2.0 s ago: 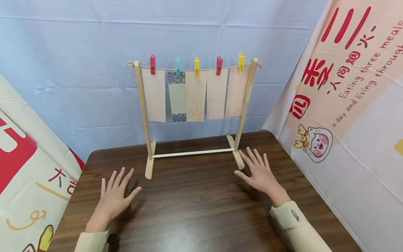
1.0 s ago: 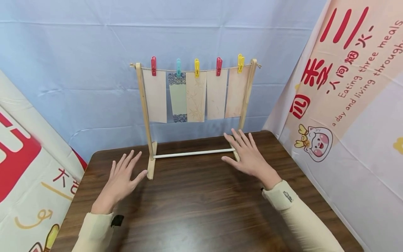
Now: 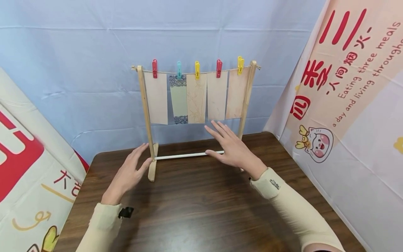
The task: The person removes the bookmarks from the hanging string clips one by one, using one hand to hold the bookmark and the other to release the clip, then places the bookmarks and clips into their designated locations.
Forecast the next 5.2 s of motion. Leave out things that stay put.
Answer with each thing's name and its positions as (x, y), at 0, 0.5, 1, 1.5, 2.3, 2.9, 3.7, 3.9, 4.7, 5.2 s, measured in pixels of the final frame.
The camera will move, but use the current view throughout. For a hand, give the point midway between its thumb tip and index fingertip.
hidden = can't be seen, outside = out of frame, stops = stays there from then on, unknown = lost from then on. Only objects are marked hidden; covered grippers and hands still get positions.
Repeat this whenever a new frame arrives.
left hand: (155, 152) (154, 146) (157, 143) (161, 139) (160, 133) (163, 128) (162, 124) (163, 124) (166, 127) (167, 127)
right hand: (211, 141) (204, 134) (195, 127) (189, 119) (179, 107) (173, 97) (164, 89) (165, 86) (162, 76) (159, 70)

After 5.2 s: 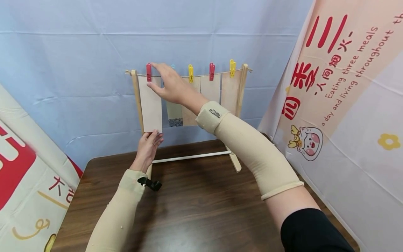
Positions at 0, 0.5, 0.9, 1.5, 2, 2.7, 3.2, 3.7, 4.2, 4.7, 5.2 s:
right hand: (153, 74) (153, 70) (152, 69) (151, 69) (151, 68) (152, 70) (152, 69) (152, 68) (152, 66) (153, 64) (156, 63)

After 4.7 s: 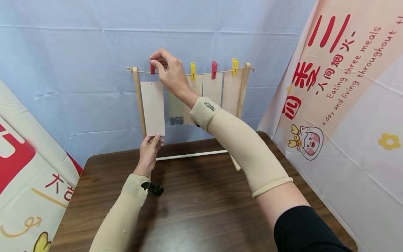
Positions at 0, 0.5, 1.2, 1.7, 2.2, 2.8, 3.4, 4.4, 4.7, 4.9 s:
plain cream paper bookmark: (153, 109) (151, 111) (152, 115) (149, 119) (147, 123) (146, 129) (146, 135) (147, 147) (147, 151) (146, 154)
red plastic clothespin: (152, 67) (154, 65) (156, 68) (165, 76) (177, 87) (197, 100) (215, 111) (236, 134) (241, 137) (243, 139)
left hand: (164, 134) (162, 136) (161, 139) (159, 143) (157, 147) (153, 153) (151, 159) (147, 171) (145, 174) (144, 176)
right hand: (155, 62) (158, 61) (161, 66) (169, 76) (183, 86) (202, 99) (221, 110) (242, 133) (245, 137) (246, 139)

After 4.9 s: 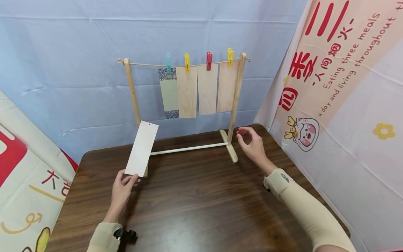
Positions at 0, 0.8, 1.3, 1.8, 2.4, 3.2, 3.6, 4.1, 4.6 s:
plain cream paper bookmark: (142, 149) (132, 155) (126, 158) (123, 163) (123, 165) (124, 169) stops
red plastic clothespin: (239, 132) (244, 138) (244, 140) (246, 141) (248, 144) (246, 148) (246, 149) stops
left hand: (140, 172) (131, 178) (127, 181) (124, 184) (123, 184) (124, 185) stops
right hand: (243, 133) (247, 137) (247, 140) (248, 141) (249, 144) (248, 147) (247, 149) stops

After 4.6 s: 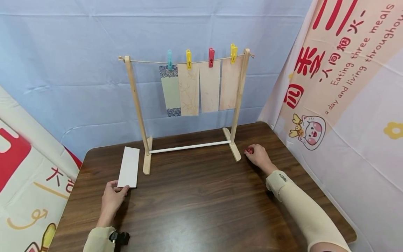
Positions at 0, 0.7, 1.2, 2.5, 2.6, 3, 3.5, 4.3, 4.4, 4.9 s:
plain cream paper bookmark: (129, 167) (129, 168) (130, 168) (130, 179) stops
left hand: (128, 185) (128, 186) (128, 185) (132, 178) (134, 176) (139, 170) (143, 161) (151, 151) (152, 149) (156, 142)
right hand: (251, 150) (252, 151) (252, 151) (244, 141) (244, 140) (240, 136) (233, 128) (227, 115) (225, 112) (217, 103)

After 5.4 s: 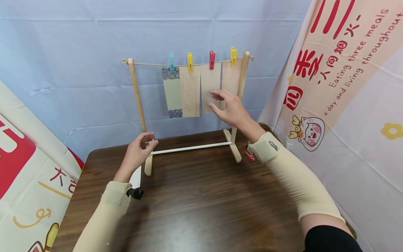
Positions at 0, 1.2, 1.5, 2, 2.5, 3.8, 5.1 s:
left hand: (161, 138) (168, 123) (170, 122) (174, 119) (176, 118) (177, 123) (175, 123)
right hand: (214, 100) (199, 84) (196, 81) (191, 77) (186, 73) (180, 66) (174, 60)

